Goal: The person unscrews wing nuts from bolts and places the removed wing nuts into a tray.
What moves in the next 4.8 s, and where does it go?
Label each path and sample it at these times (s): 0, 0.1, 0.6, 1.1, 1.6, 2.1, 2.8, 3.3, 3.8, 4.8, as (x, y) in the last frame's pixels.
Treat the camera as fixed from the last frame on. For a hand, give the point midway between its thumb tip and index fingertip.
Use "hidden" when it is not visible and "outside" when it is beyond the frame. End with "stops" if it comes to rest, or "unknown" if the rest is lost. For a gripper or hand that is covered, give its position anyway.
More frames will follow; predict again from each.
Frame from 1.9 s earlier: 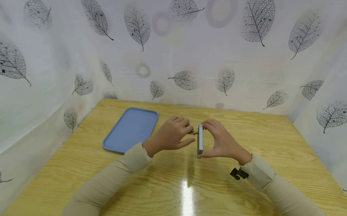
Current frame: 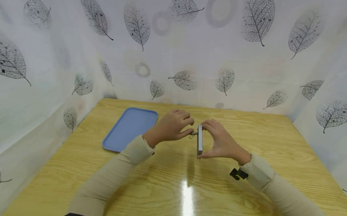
left hand: (192, 128) (192, 128) (193, 136) (193, 129) (192, 135) (193, 131) (193, 135) (192, 131) stops

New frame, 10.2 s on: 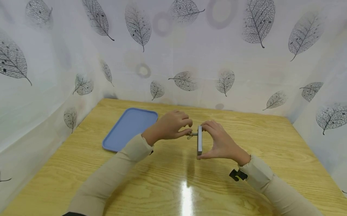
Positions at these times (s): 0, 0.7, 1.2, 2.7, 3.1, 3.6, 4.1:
left hand: (191, 130) (191, 133) (191, 130) (191, 137) (191, 131) (190, 136) (191, 131)

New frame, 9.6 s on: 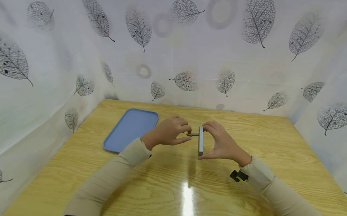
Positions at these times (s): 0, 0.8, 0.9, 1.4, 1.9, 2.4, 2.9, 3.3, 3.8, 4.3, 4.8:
left hand: (189, 137) (188, 136) (188, 138) (189, 131) (188, 138) (189, 130) (188, 138) (188, 132) (185, 127) (190, 137) (190, 132)

